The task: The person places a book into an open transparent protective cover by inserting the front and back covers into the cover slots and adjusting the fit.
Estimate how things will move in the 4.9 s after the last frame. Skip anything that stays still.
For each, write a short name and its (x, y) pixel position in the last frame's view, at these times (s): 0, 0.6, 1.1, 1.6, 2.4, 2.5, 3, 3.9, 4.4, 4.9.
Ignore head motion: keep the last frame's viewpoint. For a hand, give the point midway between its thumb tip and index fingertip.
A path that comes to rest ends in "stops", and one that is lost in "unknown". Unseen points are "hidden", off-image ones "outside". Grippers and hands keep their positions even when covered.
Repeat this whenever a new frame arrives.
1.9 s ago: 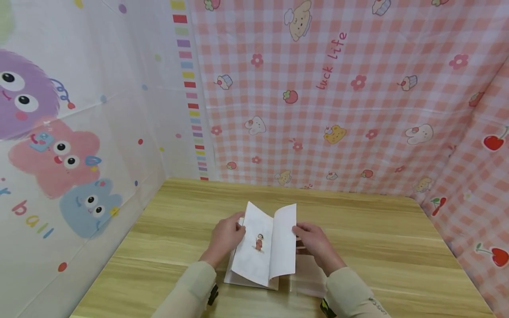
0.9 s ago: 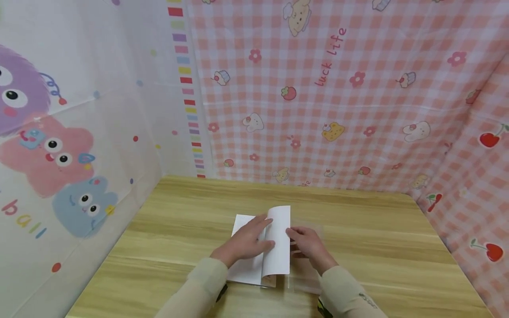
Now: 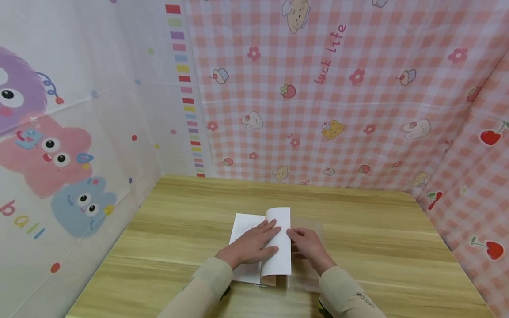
left hand: (277, 233) (276, 234) (279, 239) (280, 242) (284, 246) (285, 246) (287, 245) (279, 238) (282, 240) (278, 238)
right hand: (284, 229) (296, 229) (295, 237) (297, 238) (297, 239) stops

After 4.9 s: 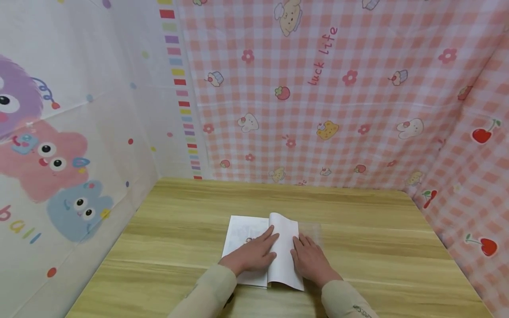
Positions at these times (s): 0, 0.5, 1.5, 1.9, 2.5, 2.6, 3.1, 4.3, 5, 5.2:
right hand: (290, 241) (290, 240) (289, 239) (289, 238) (288, 237) (287, 239) (287, 240) (290, 244) (295, 240) (302, 236)

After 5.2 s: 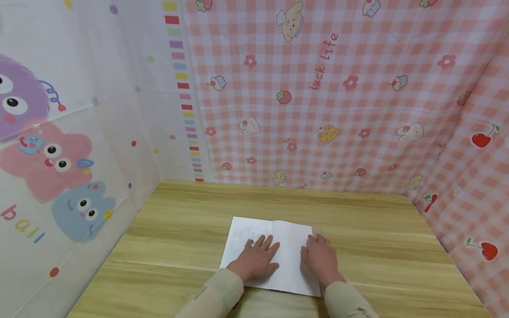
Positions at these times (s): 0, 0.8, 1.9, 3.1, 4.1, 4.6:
illustrated paperback book: (270, 255) hidden (271, 252) (262, 251) (255, 253) (253, 251)
transparent plastic book cover: (317, 256) (318, 258) (315, 253) (290, 241) (264, 249) (257, 247)
right hand: (303, 239) (316, 236) (313, 234) (289, 215) (276, 227) (274, 234)

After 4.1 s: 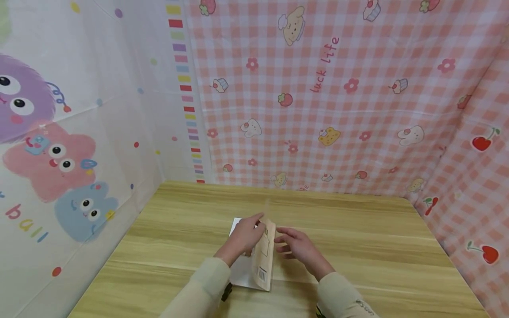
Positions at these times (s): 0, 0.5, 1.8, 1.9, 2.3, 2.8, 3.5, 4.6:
illustrated paperback book: (256, 254) (253, 252) (249, 252) (249, 252) (249, 254) (248, 254) (247, 251) (236, 234)
transparent plastic book cover: (265, 250) (258, 249) (249, 252) (249, 252) (249, 254) (248, 254) (247, 251) (236, 234)
left hand: (263, 214) (249, 214) (234, 234) (234, 235) (234, 240) (249, 243) (261, 251) (249, 237)
right hand: (277, 229) (275, 236) (266, 259) (266, 259) (265, 258) (273, 249) (280, 242) (274, 239)

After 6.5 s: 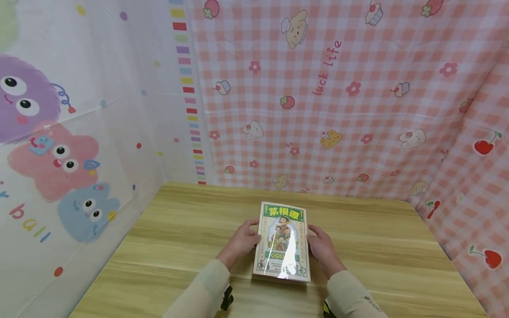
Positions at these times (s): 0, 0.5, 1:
left hand: (259, 226) (263, 244) (263, 246)
right hand: (306, 227) (298, 239) (299, 243)

